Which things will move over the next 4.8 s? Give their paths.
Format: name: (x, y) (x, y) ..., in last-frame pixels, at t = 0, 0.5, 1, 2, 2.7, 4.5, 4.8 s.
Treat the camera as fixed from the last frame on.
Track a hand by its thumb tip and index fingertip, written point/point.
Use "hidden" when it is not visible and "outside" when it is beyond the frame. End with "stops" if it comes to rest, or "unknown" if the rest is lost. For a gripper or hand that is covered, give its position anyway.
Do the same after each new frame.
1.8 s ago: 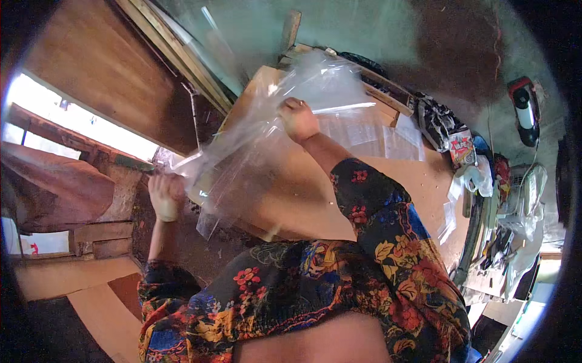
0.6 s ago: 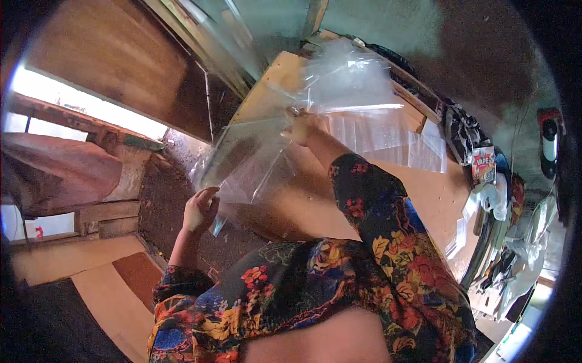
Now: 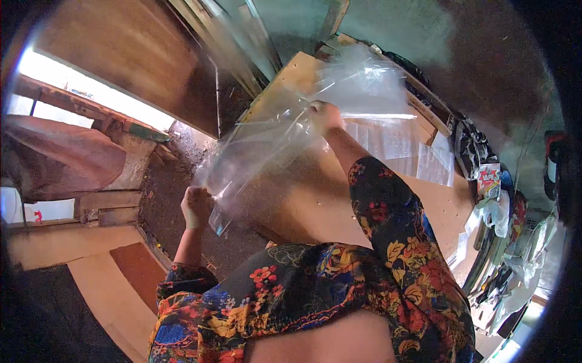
large clear plastic sheeting: (280, 125) (273, 126) (275, 130) (274, 130) (274, 129) (322, 144) (322, 144)
clear plastic strip: hidden hidden hidden hidden hidden (387, 221) (404, 228)
left hand: (202, 190)/(203, 190) (199, 183)/(198, 183) (185, 172)/(181, 169) (234, 168)/(222, 143) (207, 169)/(198, 167) (370, 206)/(388, 212) (396, 217)/(411, 226)
right hand: (307, 107)/(309, 107) (296, 142)/(292, 119) (308, 148)/(300, 132) (288, 149)/(284, 119) (300, 154)/(293, 118) (370, 249)/(379, 237) (384, 257)/(387, 245)

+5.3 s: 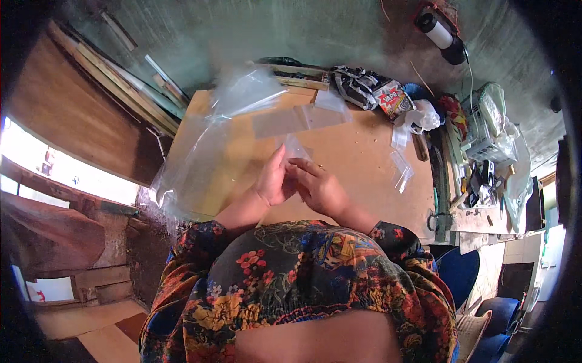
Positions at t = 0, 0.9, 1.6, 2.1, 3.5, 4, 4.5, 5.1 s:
clear plastic strip: (294, 152) (340, 125) (381, 134) (341, 164) (330, 183) (322, 183) (320, 184) (321, 195)
left hand: (281, 147)/(309, 157) (269, 102)/(277, 107) (240, 94)/(244, 95) (337, 140)/(342, 131) (274, 144)/(272, 147) (288, 169)/(282, 147) (293, 197)/(291, 173) (304, 193)/(304, 173)
right hand: (299, 181)/(290, 166) (410, 125)/(407, 123) (482, 189)/(477, 193) (356, 127)/(358, 136) (409, 169)/(406, 177) (369, 202)/(378, 195) (348, 186)/(354, 174) (338, 190)/(335, 183)

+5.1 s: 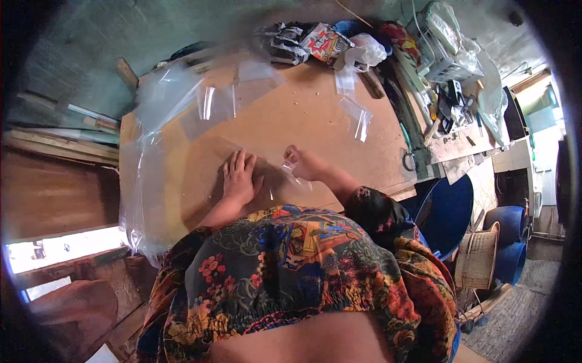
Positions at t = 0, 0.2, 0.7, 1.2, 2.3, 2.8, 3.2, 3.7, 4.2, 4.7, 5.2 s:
clear plastic strip: (277, 172) (281, 161) (277, 160) (280, 167) (290, 157) (313, 152) (315, 157) (315, 166) stops
left hand: (259, 178)/(252, 157) (260, 179)/(253, 156) (261, 187)/(249, 160) (284, 180)/(271, 153) (279, 167)/(273, 142) (291, 159)/(287, 132) (306, 156)/(308, 132) (314, 167)/(318, 145) (313, 173)/(313, 151) (313, 175)/(313, 152) (312, 164)/(314, 145)
right hand: (293, 162)/(287, 156) (311, 140)/(303, 131) (288, 172)/(285, 157) (291, 160)/(288, 152) (309, 155)/(308, 134) (353, 145)/(351, 140) (348, 159)/(342, 155) (336, 177)/(335, 161) (334, 150)/(326, 146) (332, 153)/(331, 138) (340, 157)/(336, 142)

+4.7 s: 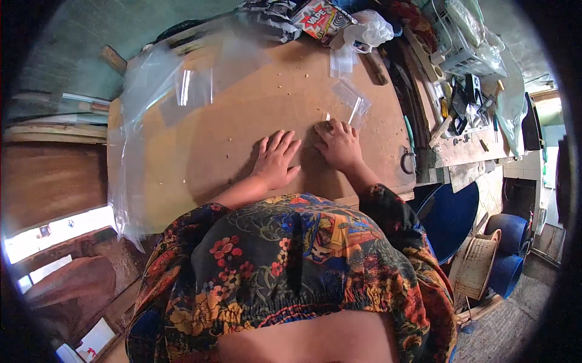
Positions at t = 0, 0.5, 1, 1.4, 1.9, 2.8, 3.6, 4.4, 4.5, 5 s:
black C-shaped tool: (407, 162) (407, 162) (407, 162) (407, 162) (407, 162) (410, 159) (314, 131) (417, 153) (425, 153) (401, 153)
left hand: (296, 167)/(297, 141) (296, 155)/(299, 133) (298, 142)/(300, 122) (297, 141)/(298, 124) (298, 141)/(298, 120) (298, 141)/(299, 118) (299, 143)/(300, 118) (297, 144)/(301, 122) (296, 148)/(303, 128) (339, 131)/(349, 124)
right hand: (320, 144)/(320, 127) (329, 148)/(325, 132) (314, 157)/(319, 136) (316, 157)/(319, 137) (317, 157)/(320, 138) (406, 163)/(410, 165) (320, 133)/(325, 133) (421, 146)/(418, 147) (429, 157)/(428, 156) (389, 159)/(390, 153)

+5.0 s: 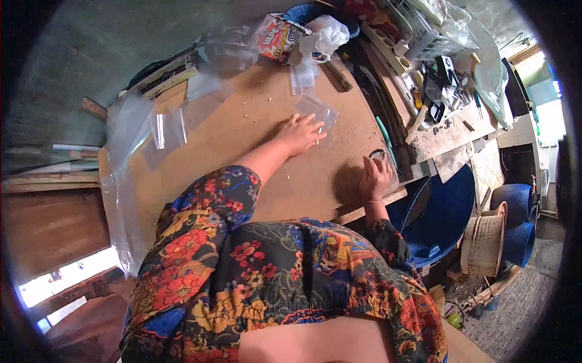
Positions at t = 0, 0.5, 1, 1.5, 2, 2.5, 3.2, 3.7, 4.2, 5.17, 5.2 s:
clear plastic strip: (291, 166) (291, 166) (291, 166) (291, 166) (291, 166) (291, 166) (291, 166) (291, 166) (273, 169) (91, 219) (92, 221)
black C-shaped tool: (377, 155) (379, 156) (337, 161) (209, 197) (151, 207) (151, 204) (163, 177) (386, 182) hidden hidden hidden
left hand: (312, 145)/(322, 136) (230, 127)/(227, 125) (176, 202)/(174, 195) (177, 197)/(173, 185) (179, 198)/(174, 186) (180, 199)/(175, 187) (178, 200)/(172, 187) (196, 216)/(193, 198) (200, 195)/(199, 193) (76, 250)/(76, 251) (80, 253)/(79, 253)
right hand: (367, 163)/(367, 158) (371, 159)/(372, 153) (339, 157)/(339, 150) (243, 190)/(242, 179) (185, 190)/(183, 185) (183, 188)/(181, 184) (204, 165)/(205, 157) (381, 182)/(386, 180) (352, 163)/(364, 151) (91, 174)/(88, 172) (91, 176)/(88, 174)

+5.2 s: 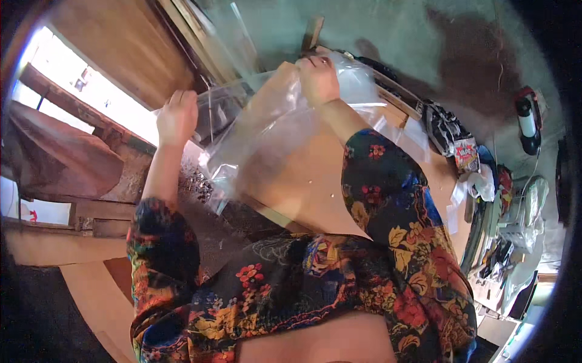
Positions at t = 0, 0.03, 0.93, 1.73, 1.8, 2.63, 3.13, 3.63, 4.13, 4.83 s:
large clear plastic sheeting: (268, 132) (268, 132) (280, 115) (283, 105) stops
clear plastic strip: hidden hidden (286, 152) (379, 177) (387, 182) (403, 218) (416, 208) (406, 218) (380, 205) (385, 211)
left hand: (193, 99)/(192, 99) (193, 106)/(191, 105) (270, 177)/(266, 163) (377, 190)/(378, 190) (383, 193)/(384, 195) (409, 172)/(394, 178) (409, 186)/(409, 192) (381, 201)/(381, 191) (365, 162)/(368, 155) (361, 211)/(376, 190)
right hand: (302, 76)/(299, 70) (300, 77)/(297, 71) (366, 138)/(369, 133) (392, 199)/(395, 188) (391, 205)/(393, 194) (444, 202)/(442, 211) (455, 195)/(449, 198) (468, 207)/(461, 210) (408, 235)/(419, 237) (399, 220)/(412, 207)

